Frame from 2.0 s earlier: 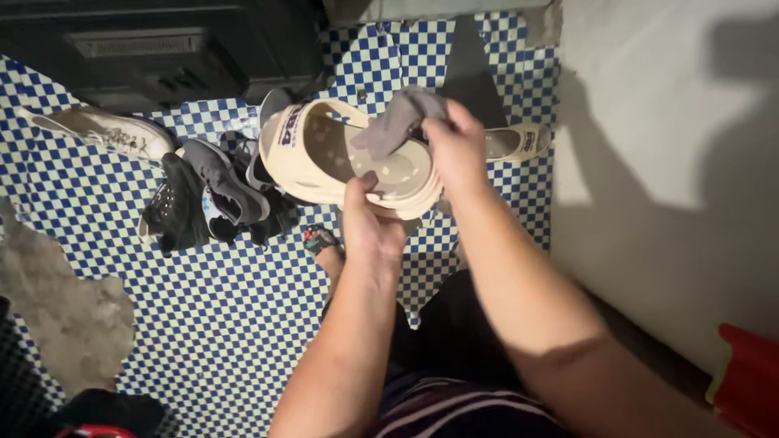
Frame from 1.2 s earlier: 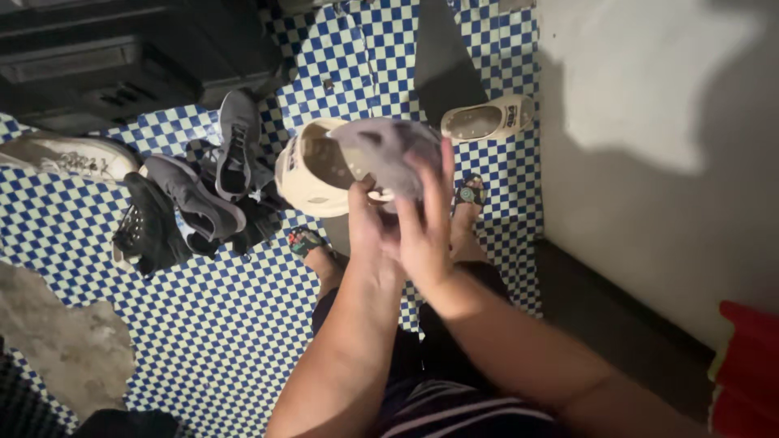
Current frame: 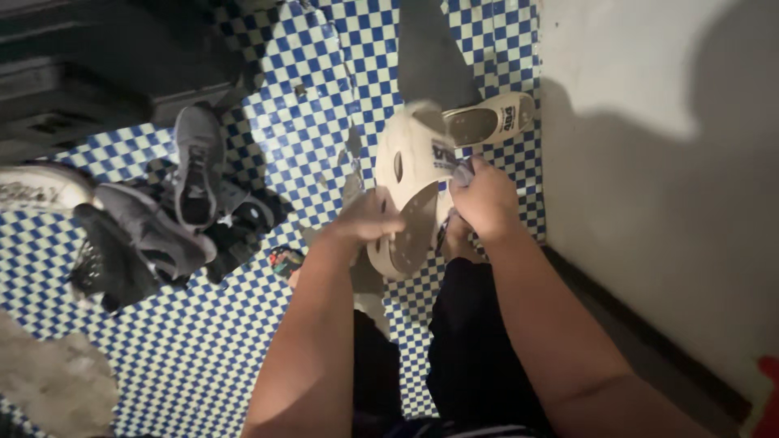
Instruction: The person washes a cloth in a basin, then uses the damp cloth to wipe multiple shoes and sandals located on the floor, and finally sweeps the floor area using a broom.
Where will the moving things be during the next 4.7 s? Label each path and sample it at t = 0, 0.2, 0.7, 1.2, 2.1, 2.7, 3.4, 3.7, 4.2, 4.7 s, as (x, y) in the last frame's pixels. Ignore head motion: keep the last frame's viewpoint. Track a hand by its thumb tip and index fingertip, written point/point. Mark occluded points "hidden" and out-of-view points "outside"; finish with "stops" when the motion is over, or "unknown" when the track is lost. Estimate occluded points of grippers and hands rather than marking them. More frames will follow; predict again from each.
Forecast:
gray cloth: (463, 175) (480, 144) (495, 113) (421, 133) (222, 223) (287, 248) (279, 287) (312, 230) (347, 257) (414, 294)
beige slide sandal: (411, 189) (449, 122) (484, 78) (474, 64) stops
gray running shoe: (152, 231) (152, 231) (152, 231) (152, 231) (150, 224) (186, 303) (180, 323) (134, 363) (166, 302) (357, 261)
gray running shoe: (197, 164) (197, 164) (197, 164) (197, 164) (204, 176) (243, 211) (266, 234) (286, 204) (305, 212) (411, 257)
left hand: (397, 225)/(391, 214) (410, 153)/(386, 105) (428, 150)/(415, 115) (367, 171)/(352, 145) (204, 258)/(178, 253) (182, 324)/(185, 324) (189, 352)/(174, 343) (178, 363)/(182, 360) (236, 329)/(233, 329) (353, 305)/(356, 298)
right hand: (454, 177)/(466, 162) (481, 126)/(492, 123) (509, 76)/(519, 73) (414, 113)/(443, 113) (223, 229)/(213, 210) (258, 247)/(271, 209) (248, 283)/(256, 249) (274, 268)/(268, 245) (294, 308)/(291, 302) (398, 303)/(408, 278)

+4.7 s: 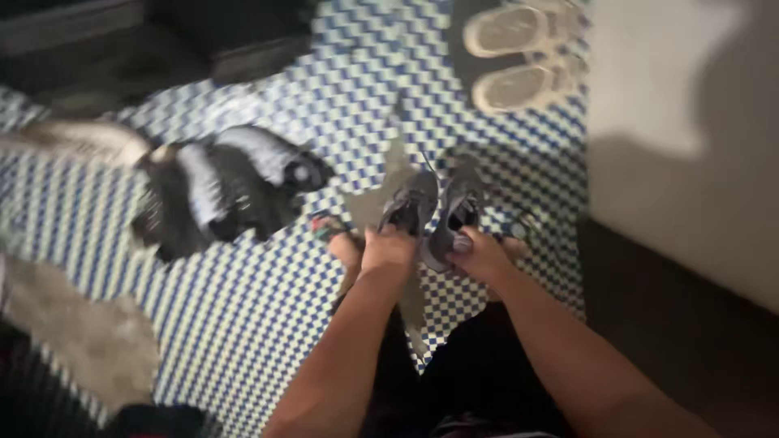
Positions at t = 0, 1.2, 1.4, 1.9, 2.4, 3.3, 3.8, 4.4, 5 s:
gray cloth: (461, 245) (513, 175) (486, 187) (363, 224) (297, 225) (315, 211) (402, 145) (354, 200) (391, 233)
gray running shoe: (408, 209) (522, 132) stops
gray running shoe: (456, 213) (553, 158) (536, 164) stops
pale blue sneaker with black heel: (207, 189) (207, 189) (207, 189) (207, 189) (207, 189) (205, 226) (168, 304) (216, 248) (331, 174)
pale blue sneaker with black heel: (274, 156) (274, 156) (274, 156) (274, 156) (274, 156) (290, 173) (348, 124) (292, 198) (418, 180)
left hand: (406, 249)/(406, 245) (504, 166)/(519, 145) (481, 179)/(487, 162) (344, 233)/(341, 216) (247, 260)/(245, 248) (241, 259)/(220, 246) (227, 295)/(223, 293) (274, 259)/(277, 261) (331, 227)/(337, 209)
right hand: (446, 253)/(455, 230) (503, 171)/(513, 163) (476, 186)/(481, 182) (364, 227)/(363, 214) (300, 229)/(288, 208) (304, 210)/(310, 195) (346, 182)/(353, 175) (331, 242)/(336, 235) (397, 225)/(413, 212)

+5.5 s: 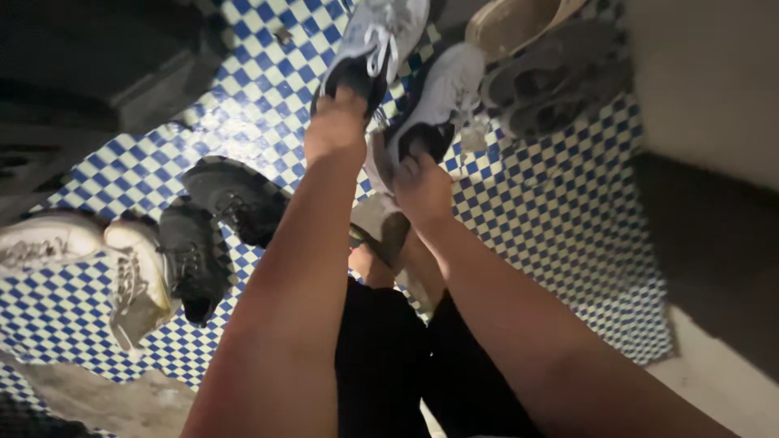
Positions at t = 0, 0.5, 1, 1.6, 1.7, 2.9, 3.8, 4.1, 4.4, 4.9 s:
gray cloth: (389, 164) (369, 155) (364, 163) (291, 281) (293, 280) (281, 286) (390, 331) (436, 306) (445, 280) (512, 285)
pale blue sneaker with black heel: (438, 107) (427, 104) (407, 113) stops
black lace-up shoe: (195, 259) (195, 259) (195, 259) (195, 259) (195, 259) (171, 381) (331, 355) (385, 248) (423, 192) (499, 132)
black lace-up shoe: (237, 198) (237, 198) (237, 198) (237, 198) (237, 198) (287, 180) (383, 263) (450, 233) (469, 209) (545, 176)
left hand: (354, 118)/(360, 105) (346, 107)/(354, 100) (332, 151)/(326, 112) (245, 304)/(224, 291) (235, 305)/(204, 295) (202, 367)/(203, 371) (346, 405)/(331, 377) (382, 313)/(393, 302) (416, 253)/(420, 247) (470, 227)/(472, 223)
right hand: (401, 164)/(408, 155) (377, 147)/(376, 151) (369, 162)/(366, 156) (292, 285)/(279, 266) (294, 284)/(279, 263) (279, 284)/(289, 275) (379, 335)/(394, 317) (450, 286)/(458, 295) (461, 265)/(463, 254) (534, 266)/(541, 241)

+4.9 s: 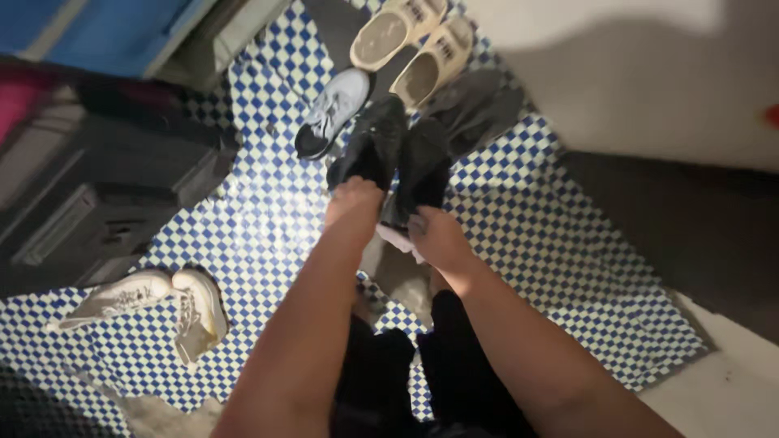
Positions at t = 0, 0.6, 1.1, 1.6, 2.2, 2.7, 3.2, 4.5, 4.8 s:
gray cloth: (404, 236) (330, 140) (342, 48) (335, 32) (274, 128) (247, 262) (212, 334) (204, 355) (200, 351)
black lace-up shoe: (369, 146) (324, 31) outside outside outside stops
black lace-up shoe: (421, 168) (366, 72) (351, 10) (337, 5) (345, 3) stops
white canvas high-top sneaker: (118, 299) (118, 299) (118, 299) (118, 299) (118, 299) (118, 299) (118, 299) hidden (156, 306)
left hand: (369, 204)/(375, 203) (304, 88)/(309, 91) (305, 5)/(311, 6) (317, 16)/outside (273, 156)/(273, 110) (228, 285)/(207, 256) (199, 345)/(186, 330) unknown
right hand: (412, 220)/(418, 206) (349, 127)/(351, 121) (346, 43)/(345, 41) (336, 23)/(346, 2) (270, 129)/(276, 95) (233, 252)/(215, 222) (209, 333)/(195, 315) (208, 357)/(194, 353) (201, 355)/(192, 350)

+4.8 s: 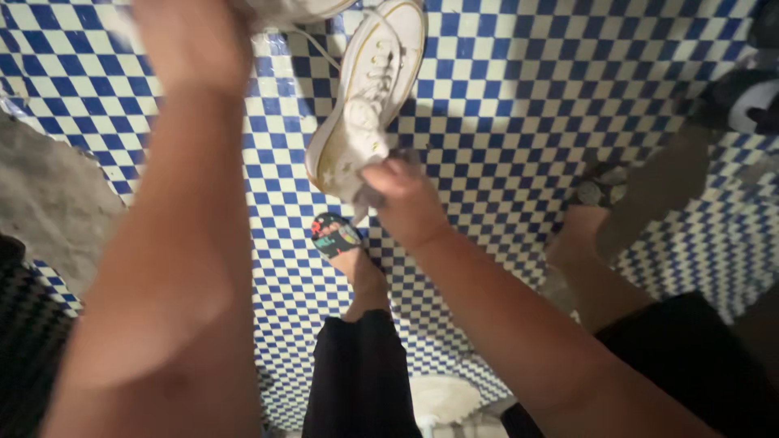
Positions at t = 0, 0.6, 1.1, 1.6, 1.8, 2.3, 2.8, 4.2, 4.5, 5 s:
gray cloth: (375, 189) (463, 229) (533, 233) (723, 291) outside outside outside hidden hidden hidden
white canvas high-top sneaker: (274, 10) (427, 99) (438, 105) (513, 118) (653, 123) outside outside outside stops
white canvas high-top sneaker: (365, 97) (488, 139) (486, 139) (518, 157) (608, 175) outside outside outside stops
left hand: (230, 36)/(219, 22) (446, 178)/(416, 156) (458, 226)/(415, 163) (490, 200)/(477, 185) (592, 213)/(575, 189) outside outside outside unknown
right hand: (367, 194)/(362, 177) (451, 225)/(443, 211) (494, 225)/(509, 192) (594, 238)/(615, 215) (682, 281)/(708, 256) outside outside outside unknown

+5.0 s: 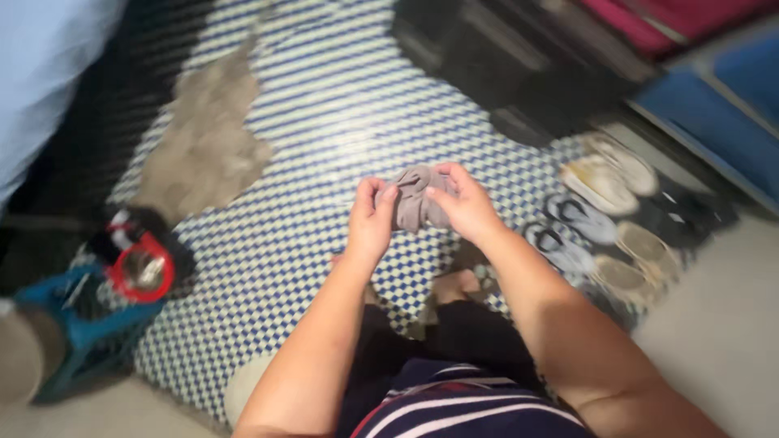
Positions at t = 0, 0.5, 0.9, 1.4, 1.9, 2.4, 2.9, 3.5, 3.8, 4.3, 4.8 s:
gray cloth: (420, 198) (107, 261) (48, 295) outside outside outside outside hidden hidden hidden hidden
left hand: (392, 192)/(387, 194) (172, 235)/(175, 225) (148, 269)/(145, 258) (64, 346)/(60, 344) outside outside outside outside outside outside outside
right hand: (427, 194)/(431, 177) (219, 195)/(205, 186) (142, 230)/(129, 225) (62, 305)/(55, 299) outside outside outside outside outside outside outside

